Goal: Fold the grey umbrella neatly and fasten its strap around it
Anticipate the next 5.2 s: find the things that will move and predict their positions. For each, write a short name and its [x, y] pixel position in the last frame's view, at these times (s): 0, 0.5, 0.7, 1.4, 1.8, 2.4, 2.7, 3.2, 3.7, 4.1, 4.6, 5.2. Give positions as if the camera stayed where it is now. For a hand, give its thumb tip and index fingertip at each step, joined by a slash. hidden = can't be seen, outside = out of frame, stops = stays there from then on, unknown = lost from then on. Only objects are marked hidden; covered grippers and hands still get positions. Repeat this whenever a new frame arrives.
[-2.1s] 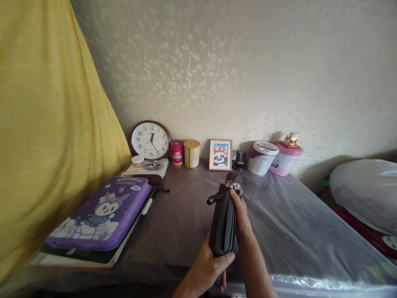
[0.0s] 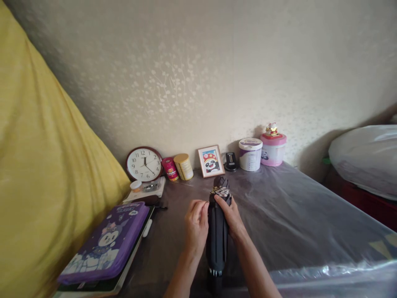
dark grey folding umbrella: [218, 232] [225, 229] [222, 230] [213, 235] [217, 233] [212, 237] [211, 235] [208, 233] [204, 241] [203, 242] [193, 243] [182, 242]
left hand: [206, 205]/[210, 205] [183, 205]/[179, 202] [203, 219]/[216, 228] [216, 237]/[222, 237] [221, 243]/[216, 228] [217, 245]/[212, 222] [220, 243]/[200, 218] [214, 242]/[199, 212] [213, 242]/[210, 222] [208, 241]/[213, 235] [196, 236]/[203, 248] [183, 231]/[190, 243]
right hand: [217, 196]/[219, 194] [229, 191]/[224, 196] [227, 191]/[222, 198] [217, 194]/[215, 197] [217, 196]/[220, 195] [212, 198]/[215, 197] [210, 199]/[216, 197] [205, 201]/[210, 198] [204, 199]/[202, 201] [206, 199]/[200, 202] [207, 207]/[198, 211] [199, 216]/[200, 220]

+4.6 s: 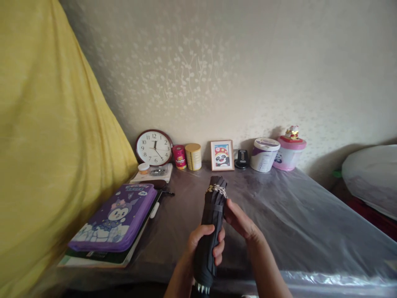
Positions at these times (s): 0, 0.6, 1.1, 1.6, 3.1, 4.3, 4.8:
dark grey folding umbrella: [210, 233] [198, 230] [195, 229] [201, 230] [204, 232] [229, 236] [221, 230]
left hand: [214, 226]/[220, 239] [201, 220]/[207, 232] [200, 217]/[205, 229] [207, 219]/[209, 222] [209, 222]/[214, 230] [236, 241]/[230, 221] [221, 222]/[227, 230]
right hand: [227, 200]/[214, 202] [216, 208]/[214, 211] [215, 204]/[218, 211] [213, 200]/[219, 209] [213, 202]/[215, 199] [243, 188]/[237, 193] [244, 188]/[230, 189]

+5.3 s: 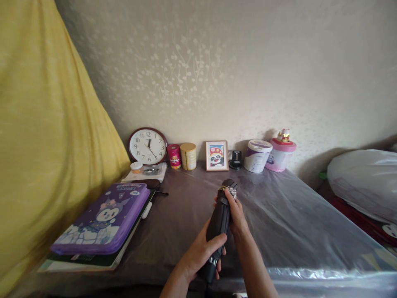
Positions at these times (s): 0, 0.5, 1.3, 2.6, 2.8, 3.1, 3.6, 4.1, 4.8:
dark grey folding umbrella: [217, 229] [212, 225] [210, 215] [211, 210] [211, 210] [210, 210] [202, 211] [205, 213] [211, 212]
right hand: [226, 190]/[222, 193] [227, 189]/[216, 193] [207, 198]/[215, 190] [218, 192]/[220, 198] [218, 192]/[220, 198] [221, 191]/[221, 197] [227, 191]/[226, 192] [216, 196]/[213, 197] [220, 196]/[219, 203]

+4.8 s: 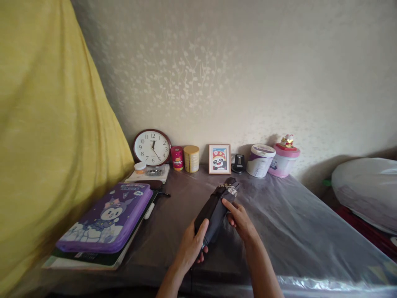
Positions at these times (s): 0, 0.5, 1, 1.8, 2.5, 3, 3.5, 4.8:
dark grey folding umbrella: [213, 216] [217, 221] [219, 222] [221, 219] [222, 239] [213, 224] [216, 217] [219, 230]
left hand: [206, 220]/[207, 223] [203, 218]/[215, 249] [205, 219]/[214, 245] [212, 230]/[211, 216] [215, 237]/[211, 217] [208, 227]/[204, 217] [205, 221]/[207, 219] unknown
right hand: [223, 200]/[222, 207] [225, 195]/[220, 199] [234, 193]/[226, 193] [235, 193]/[237, 190] [228, 198]/[230, 195] [243, 195]/[238, 197] unknown

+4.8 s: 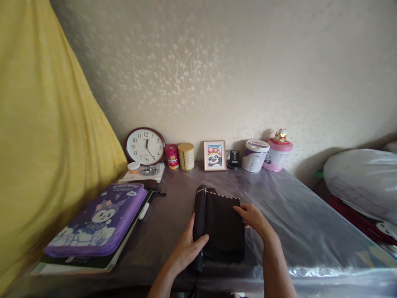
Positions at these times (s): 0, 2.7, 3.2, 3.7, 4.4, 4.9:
right hand: [232, 208]/[238, 215] [217, 189]/[221, 202] [194, 199]/[197, 209] [196, 203]/[191, 201] [247, 205]/[251, 213] [244, 218]/[253, 223]

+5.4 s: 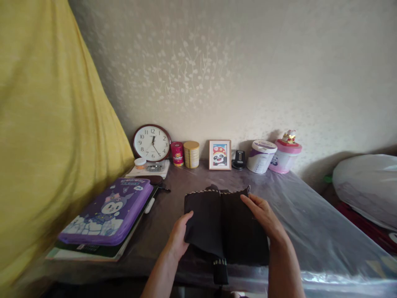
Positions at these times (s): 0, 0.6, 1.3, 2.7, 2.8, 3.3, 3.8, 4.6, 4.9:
left hand: [195, 211]/[199, 212] [194, 211]/[199, 210] [198, 214]/[200, 210] [199, 219]/[200, 217] [199, 218]/[200, 216] [198, 215]/[198, 214] [198, 216]/[198, 215] [194, 218]/[193, 210] [195, 219]/[192, 206]
right hand: [242, 196]/[242, 206] [207, 197]/[212, 207] [198, 209]/[192, 208] [230, 209]/[229, 215] [223, 212]/[223, 216] [214, 214]/[213, 209] [253, 209]/[259, 217] [232, 196]/[237, 206] [213, 195]/[217, 204]

